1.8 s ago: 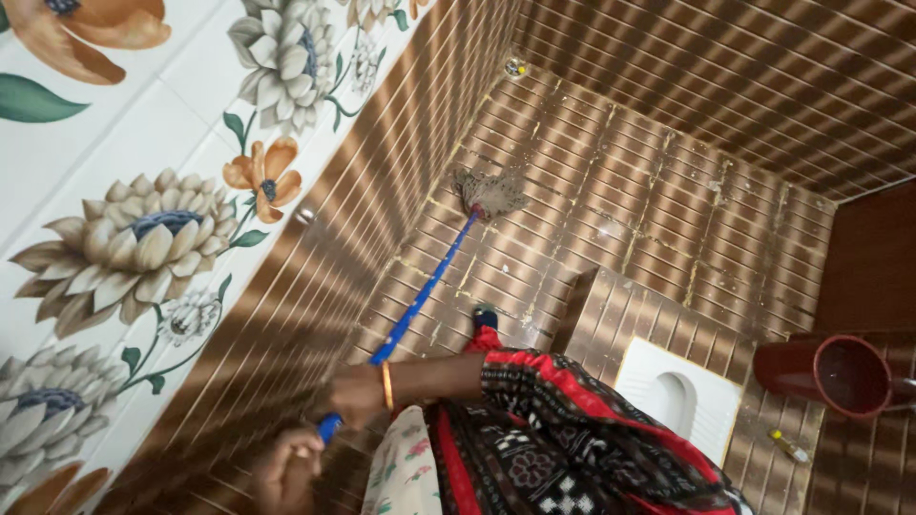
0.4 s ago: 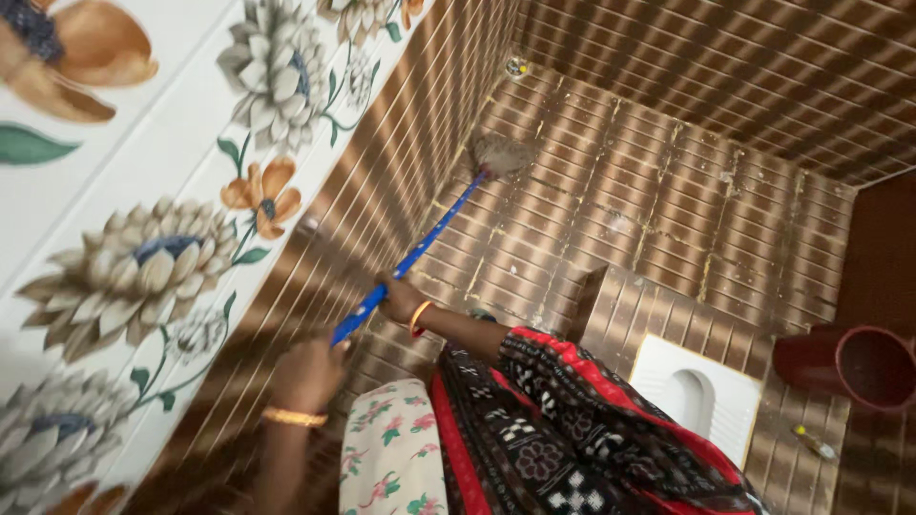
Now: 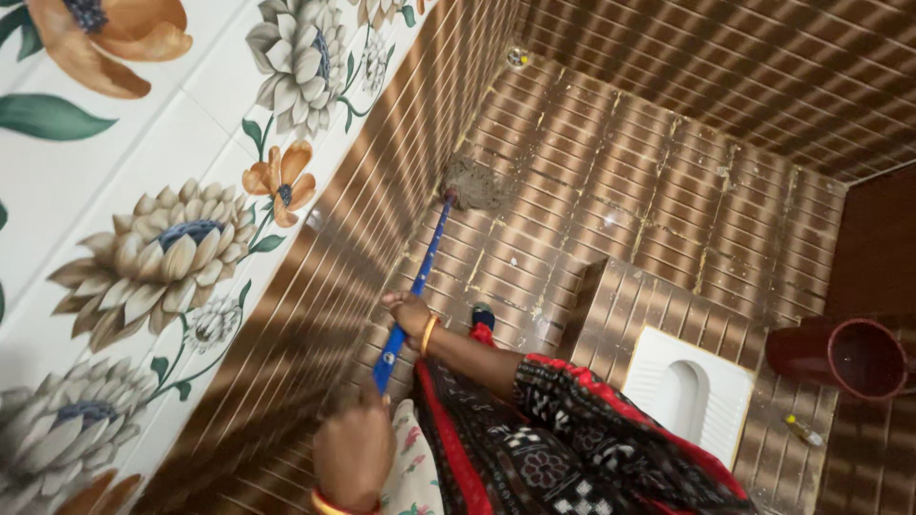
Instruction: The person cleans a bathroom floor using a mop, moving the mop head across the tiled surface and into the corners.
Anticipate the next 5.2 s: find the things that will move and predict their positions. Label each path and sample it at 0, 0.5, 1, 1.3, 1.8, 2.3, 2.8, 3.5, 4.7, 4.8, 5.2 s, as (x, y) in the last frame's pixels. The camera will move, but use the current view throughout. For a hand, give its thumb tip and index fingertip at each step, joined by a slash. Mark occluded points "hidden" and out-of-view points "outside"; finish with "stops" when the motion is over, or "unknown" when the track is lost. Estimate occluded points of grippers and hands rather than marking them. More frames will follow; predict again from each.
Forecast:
string mop with blue handle: (428, 260) (464, 188) (487, 133) (479, 168) (430, 266) (482, 198) (549, 124) (495, 221) (573, 94) (575, 97) (555, 148)
left hand: (388, 401)/(367, 396) (445, 318)/(433, 296) (454, 232)/(443, 220) (441, 260)/(429, 249) (342, 409)/(330, 400) (424, 320)/(415, 297) (540, 209)/(524, 185) (440, 326)/(439, 298) (541, 156)/(542, 157) (545, 158)/(544, 160) (525, 233)/(523, 234)
right hand: (389, 309)/(383, 302) (431, 251)/(436, 239) (494, 221)/(493, 211) (453, 237)/(456, 227) (390, 301)/(390, 304) (447, 243)/(442, 247) (538, 208)/(522, 203) (468, 256)/(462, 262) (608, 226)/(603, 223) (618, 228)/(613, 226) (545, 222)/(534, 223)

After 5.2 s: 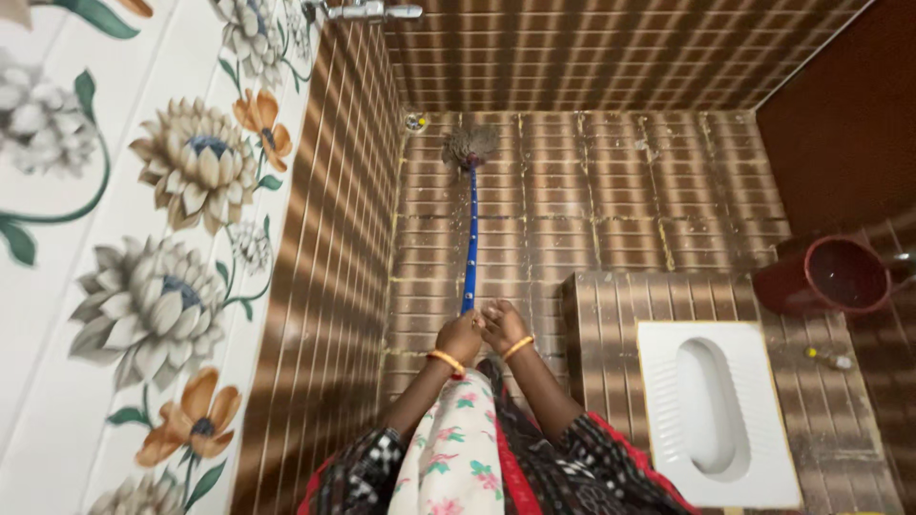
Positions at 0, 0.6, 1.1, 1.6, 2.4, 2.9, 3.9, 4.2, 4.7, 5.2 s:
string mop with blue handle: (474, 232) (453, 329) (471, 236) (499, 204) (512, 338) (490, 257) (561, 168) (536, 226) (514, 210) (579, 137)
left hand: (481, 322)/(480, 322) (414, 474)/(419, 481) (451, 312)/(447, 305) (474, 283)/(466, 277) (548, 436)/(566, 408) (473, 354)/(485, 336) (515, 267)/(525, 247) (540, 314)/(563, 288) (503, 288)/(506, 283) (525, 222)/(532, 209)
right hand: (497, 297)/(488, 301) (438, 345)/(435, 353) (452, 303)/(442, 306) (481, 267)/(480, 271) (581, 446)/(553, 440) (452, 341)/(450, 348) (600, 248)/(597, 252) (578, 345)/(553, 335) (474, 281)/(469, 271) (534, 197)/(534, 198)

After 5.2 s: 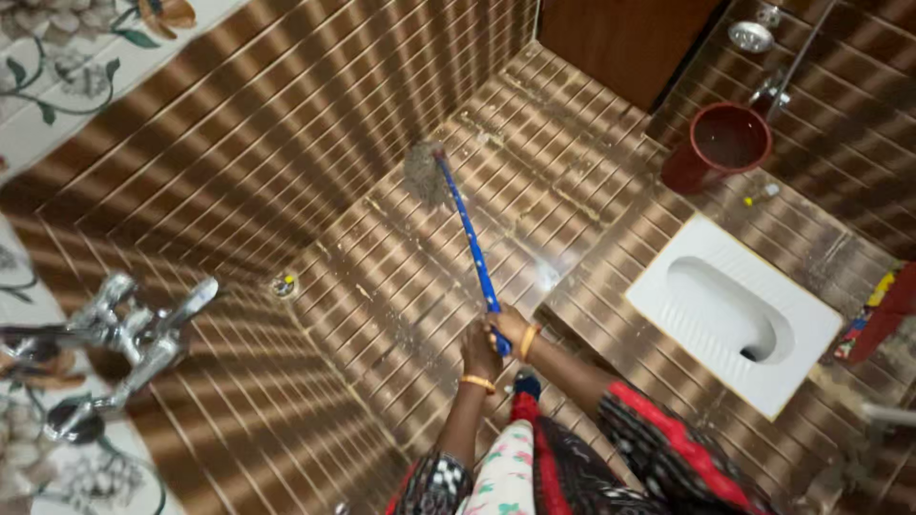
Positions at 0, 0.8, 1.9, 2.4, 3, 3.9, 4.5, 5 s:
string mop with blue handle: (469, 233) (499, 302) (457, 191) (461, 159) (444, 233) (436, 197) (498, 81) (440, 188)
left hand: (493, 342)/(486, 322) (553, 392)/(536, 355) (451, 251)/(450, 243) (406, 211)/(405, 197) (430, 323)/(438, 302) (345, 276)/(340, 287) (490, 148)/(495, 130) (409, 258)/(418, 240)
right hand: (483, 319)/(484, 319) (564, 374)/(548, 377) (439, 254)/(442, 264) (443, 189)/(444, 194) (460, 269)/(463, 267) (380, 257)/(383, 254) (515, 203)/(509, 201) (445, 218)/(441, 222)

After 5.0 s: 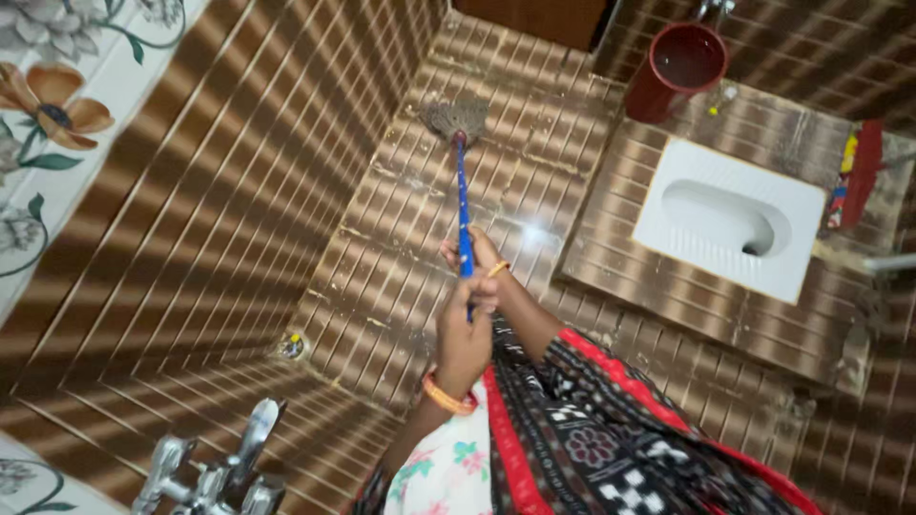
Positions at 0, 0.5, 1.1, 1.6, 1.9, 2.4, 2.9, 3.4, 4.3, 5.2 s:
string mop with blue handle: (464, 212) (441, 258) (447, 86) (462, 21) (446, 63) (386, 173) (434, 121) (508, 49) (390, 147) (481, 68)
left hand: (486, 306)/(490, 286) (393, 392)/(398, 376) (395, 174)/(391, 173) (435, 93)/(430, 88) (435, 151)/(435, 147) (266, 273)/(282, 262) (367, 205)/(378, 198) (500, 124)/(505, 120) (274, 219)/(280, 205) (392, 133)/(410, 133)
right hand: (462, 233)/(460, 239) (427, 275)/(432, 283) (460, 173)/(458, 175) (493, 133)/(491, 132) (469, 150)/(457, 155) (367, 199)/(368, 204) (424, 145)/(422, 153) (505, 130)/(493, 126) (410, 175)/(409, 187) (461, 98)/(456, 99)

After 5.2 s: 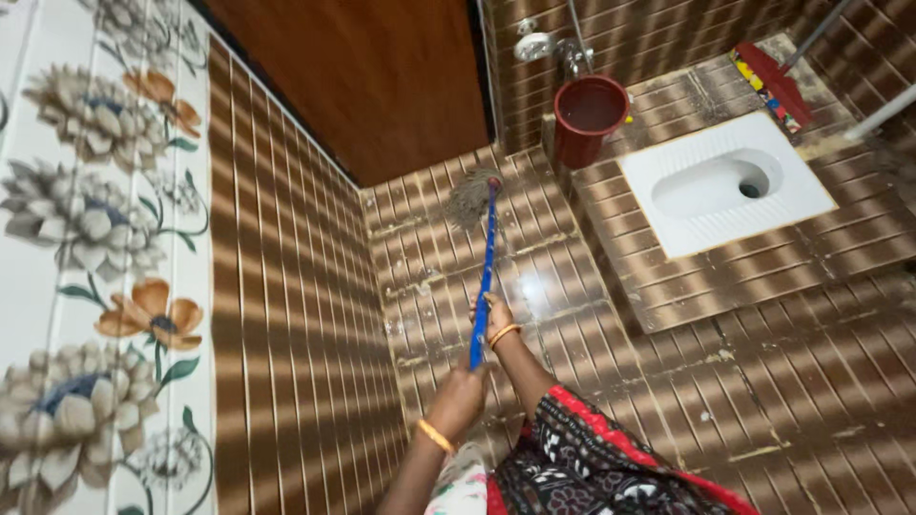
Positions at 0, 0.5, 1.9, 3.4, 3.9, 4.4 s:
string mop with blue handle: (490, 257) (504, 244) (511, 341) (509, 455) (532, 360) (522, 398)
left hand: (474, 382)/(486, 366) (527, 337)/(525, 331) (484, 505)/(497, 501) outside outside/(432, 495) outside
right hand: (479, 286)/(476, 290) (516, 314)/(509, 312) (508, 332)/(498, 340) (481, 443)/(487, 452) (508, 367)/(508, 374) (494, 377)/(496, 380)

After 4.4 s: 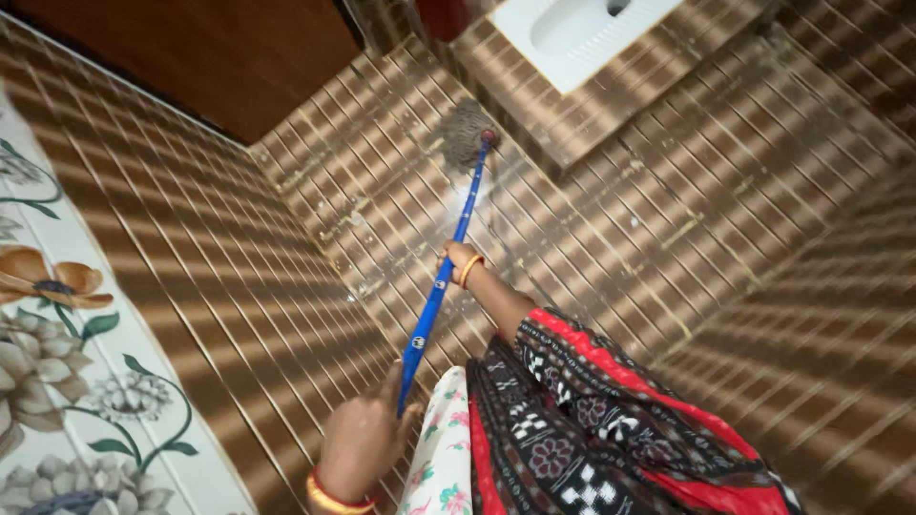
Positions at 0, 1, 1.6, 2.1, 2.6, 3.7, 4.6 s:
string mop with blue handle: (461, 232) (555, 281) (615, 164) (684, 92) (520, 175) (578, 147) (614, 85)
left hand: (414, 411)/(393, 359) (448, 453)/(459, 449) (510, 279)/(514, 277) (591, 196)/(594, 168) (366, 247)/(385, 227) (459, 203)/(478, 194) (514, 143)/(520, 136)
right hand: (440, 243)/(443, 244) (523, 282)/(524, 286) (579, 191)/(575, 200) (616, 203)/(611, 201) (508, 188)/(493, 191) (528, 167)/(524, 173) (554, 149)/(543, 152)

